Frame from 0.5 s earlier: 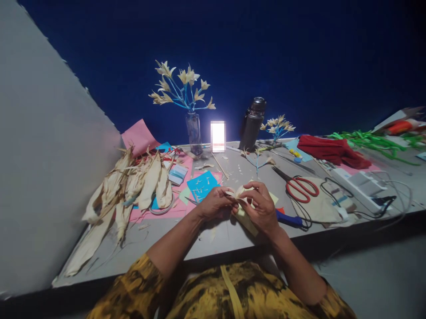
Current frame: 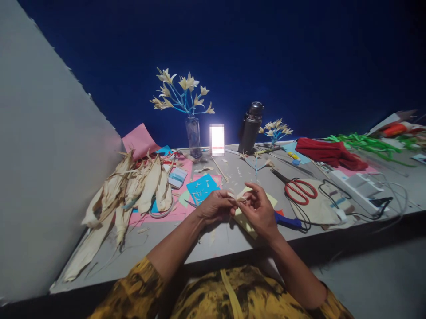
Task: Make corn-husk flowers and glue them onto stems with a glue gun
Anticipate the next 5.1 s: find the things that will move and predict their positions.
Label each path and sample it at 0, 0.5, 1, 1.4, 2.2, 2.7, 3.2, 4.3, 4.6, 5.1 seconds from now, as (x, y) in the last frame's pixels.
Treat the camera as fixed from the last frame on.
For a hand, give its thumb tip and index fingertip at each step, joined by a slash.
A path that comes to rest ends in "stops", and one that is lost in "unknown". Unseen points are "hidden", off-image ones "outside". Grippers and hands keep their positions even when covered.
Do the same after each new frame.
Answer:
corn-husk flower: (236, 198) (238, 198) (225, 182) (219, 176) (205, 169) (215, 175) (215, 174) (205, 169) (196, 165) (185, 161)
left hand: (237, 206)/(235, 202) (235, 199)/(236, 200) (223, 185)/(222, 191) (219, 179)/(217, 187) (207, 173)/(205, 180) (215, 179)/(213, 184) (215, 178)/(213, 183) (208, 173)/(204, 179) (199, 170)/(195, 174) (183, 169)/(180, 169)
right hand: (238, 202)/(245, 185) (241, 200)/(245, 186) (243, 200)/(242, 195) (227, 233)/(224, 236) (224, 252)/(221, 256) (224, 255)/(219, 260) (224, 256)/(219, 260) stops

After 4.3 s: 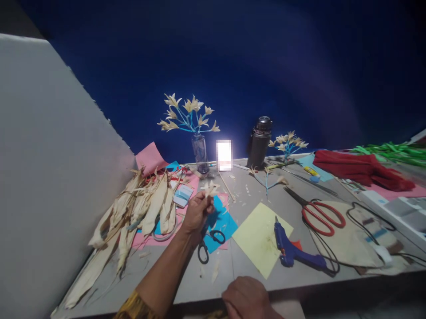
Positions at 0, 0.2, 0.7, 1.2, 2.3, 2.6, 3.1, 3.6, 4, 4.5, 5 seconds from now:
corn-husk flower: (210, 191) (200, 186) (183, 189) (175, 220) (208, 250) (220, 249) (228, 259) (224, 249) (229, 245) (230, 243) (217, 235)
left hand: (212, 196)/(209, 201) (203, 191)/(199, 194) (180, 198)/(178, 198) (174, 226)/(168, 226) (207, 259)/(208, 262) (220, 259)/(219, 262) (236, 269)/(226, 265) (230, 258)/(227, 261) (230, 249)/(231, 253) (236, 252)/(234, 249) (223, 247)/(220, 242)
right hand: (231, 296)/(226, 304) (232, 299)/(224, 304) (232, 301)/(224, 306) (231, 302)/(226, 306) (229, 276)/(225, 280) (246, 268)/(244, 272) (303, 256)/(298, 250) (307, 260)/(295, 241) (300, 257)/(294, 239) (299, 257)/(294, 239) (297, 262)/(287, 252)

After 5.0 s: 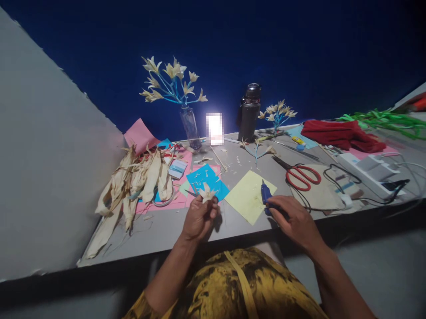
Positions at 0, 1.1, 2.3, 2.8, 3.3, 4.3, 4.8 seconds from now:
corn-husk flower: (208, 193) (236, 195) (244, 192) (244, 193) (243, 194) (239, 192) (238, 192)
blue glue gun: (268, 198) (299, 179) (281, 202) (279, 203) (278, 204) (285, 195) (272, 196)
left hand: (213, 201)/(211, 200) (238, 200)/(234, 201) (243, 193)/(242, 202) (243, 195)/(241, 200) (245, 196)/(241, 202) (244, 197)/(241, 197) (245, 199)/(241, 198)
right hand: (275, 209)/(268, 203) (300, 189)/(295, 186) (290, 208)/(280, 206) (290, 209)/(281, 209) (289, 209)/(283, 210) (287, 202)/(285, 200) (280, 203)/(275, 193)

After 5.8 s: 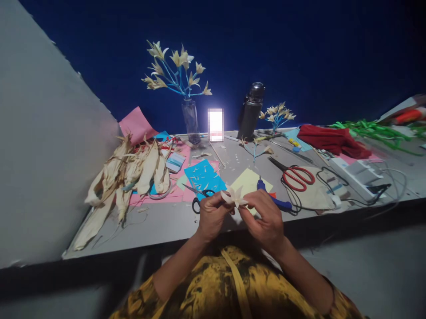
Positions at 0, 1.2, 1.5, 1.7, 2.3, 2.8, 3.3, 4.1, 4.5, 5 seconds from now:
corn-husk flower: (235, 198) (239, 203) (236, 197) (235, 198) (233, 197) (235, 199) (236, 205) stops
left hand: (236, 200)/(234, 209) (241, 205)/(237, 212) (238, 202)/(236, 209) (237, 202)/(236, 207) (232, 202)/(234, 204) (235, 205)/(236, 213) (234, 205)/(230, 206) (234, 207)/(234, 213) (234, 209)/(233, 218) (236, 208)/(235, 217)
right hand: (242, 204)/(239, 209) (245, 205)/(245, 210) (248, 201)/(245, 202) (243, 202)/(241, 204) (241, 203)/(237, 207) (244, 204)/(241, 208) (244, 207)/(242, 211) (244, 209)/(240, 213) (244, 211)/(240, 215) (246, 208)/(244, 214)

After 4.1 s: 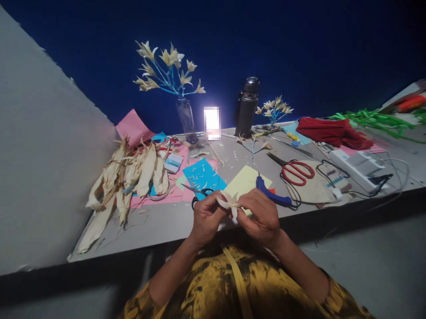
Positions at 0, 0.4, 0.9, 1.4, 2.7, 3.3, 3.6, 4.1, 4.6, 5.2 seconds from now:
corn-husk flower: (231, 205) (231, 207) (234, 206) (232, 205) (225, 200) (231, 205) (231, 205) (222, 199) (215, 187) (199, 159)
left hand: (231, 205)/(231, 211) (231, 207)/(230, 216) (233, 206)/(232, 215) (235, 209)/(233, 206) (230, 206)/(226, 206) (235, 211)/(230, 209) (237, 211)/(229, 210) (230, 204)/(223, 202) (222, 189)/(215, 190) (206, 162)/(202, 167)
right hand: (240, 207)/(236, 211) (241, 208)/(237, 213) (243, 206)/(240, 212) (243, 206)/(239, 212) (237, 208)/(233, 210) (241, 200)/(244, 209) (241, 198)/(244, 207) (241, 206)/(243, 214) (236, 217)/(237, 226) (230, 222)/(228, 230)

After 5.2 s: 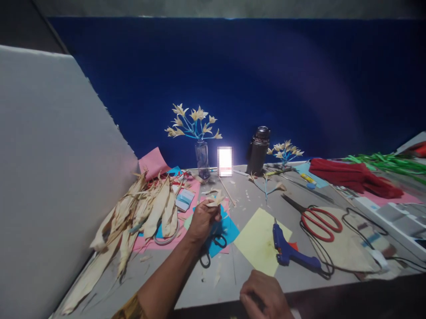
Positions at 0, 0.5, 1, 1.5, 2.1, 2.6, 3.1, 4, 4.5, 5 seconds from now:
corn-husk flower: (215, 201) (223, 201) (229, 208) (226, 205) (214, 198) (212, 196) (229, 208) (240, 209) (234, 214) (234, 212)
left hand: (222, 205)/(217, 209) (227, 207)/(222, 209) (230, 213)/(225, 214) (226, 206)/(223, 212) (219, 206)/(216, 206) (216, 204)/(212, 203) (229, 215)/(227, 219) (218, 203)/(216, 213) (231, 217)/(229, 217) (233, 218)/(232, 216)
right hand: (248, 289)/(246, 302) (245, 292)/(245, 304) (243, 294)/(243, 305) (242, 292)/(245, 307) (239, 290)/(247, 307) (242, 292)/(242, 303) (234, 216)/(234, 215) (239, 218)/(243, 218) (234, 219)/(236, 223) (235, 219)/(236, 222)

